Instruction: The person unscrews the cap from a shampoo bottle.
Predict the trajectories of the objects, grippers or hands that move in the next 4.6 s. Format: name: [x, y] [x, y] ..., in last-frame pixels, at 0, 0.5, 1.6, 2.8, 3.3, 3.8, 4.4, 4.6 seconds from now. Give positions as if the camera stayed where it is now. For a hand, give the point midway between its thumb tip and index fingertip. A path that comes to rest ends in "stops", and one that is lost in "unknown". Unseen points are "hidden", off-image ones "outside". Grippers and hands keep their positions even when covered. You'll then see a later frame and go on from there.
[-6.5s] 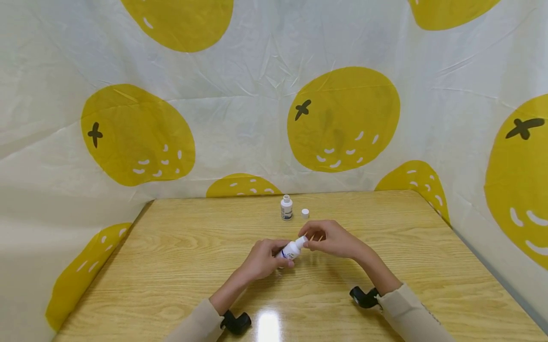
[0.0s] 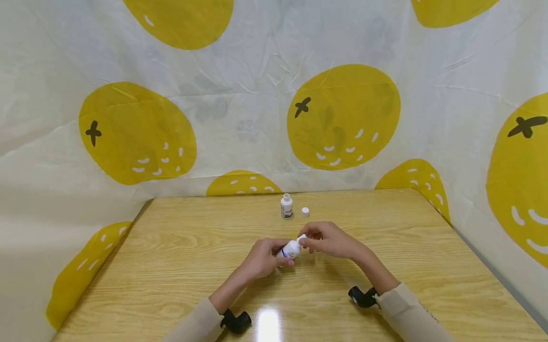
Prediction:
small white shampoo bottle: [289, 251] [289, 251] [289, 251] [284, 245] [277, 239] [265, 231] [244, 215] [241, 212]
white bottle cap: [302, 239] [302, 240] [304, 240] [313, 229] [310, 233] [309, 239] stops
left hand: [302, 256] [302, 256] [302, 255] [295, 249] [286, 241] [273, 230] [252, 214] [249, 211]
right hand: [305, 244] [305, 244] [306, 245] [315, 231] [314, 236] [311, 240] stops

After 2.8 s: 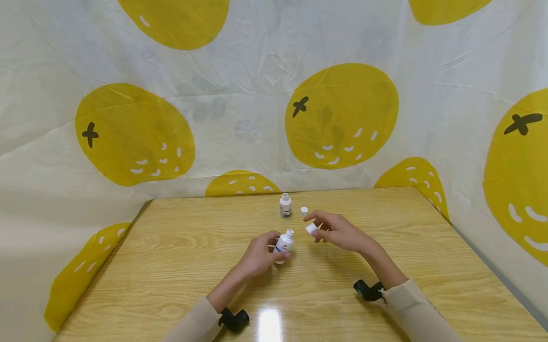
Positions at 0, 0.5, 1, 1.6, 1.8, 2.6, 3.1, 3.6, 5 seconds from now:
small white shampoo bottle: [283, 245] [276, 238] [264, 231] [243, 215] [240, 212] [236, 211] stops
white bottle cap: [312, 229] [309, 233] [308, 238] [306, 240] [307, 240] [297, 235] [271, 220] [258, 213] [257, 215]
left hand: [294, 249] [285, 240] [272, 230] [251, 214] [248, 211] [244, 210] stops
right hand: [313, 230] [313, 235] [310, 239] [309, 241] [309, 240] [300, 236] [274, 222] [262, 214] [264, 215]

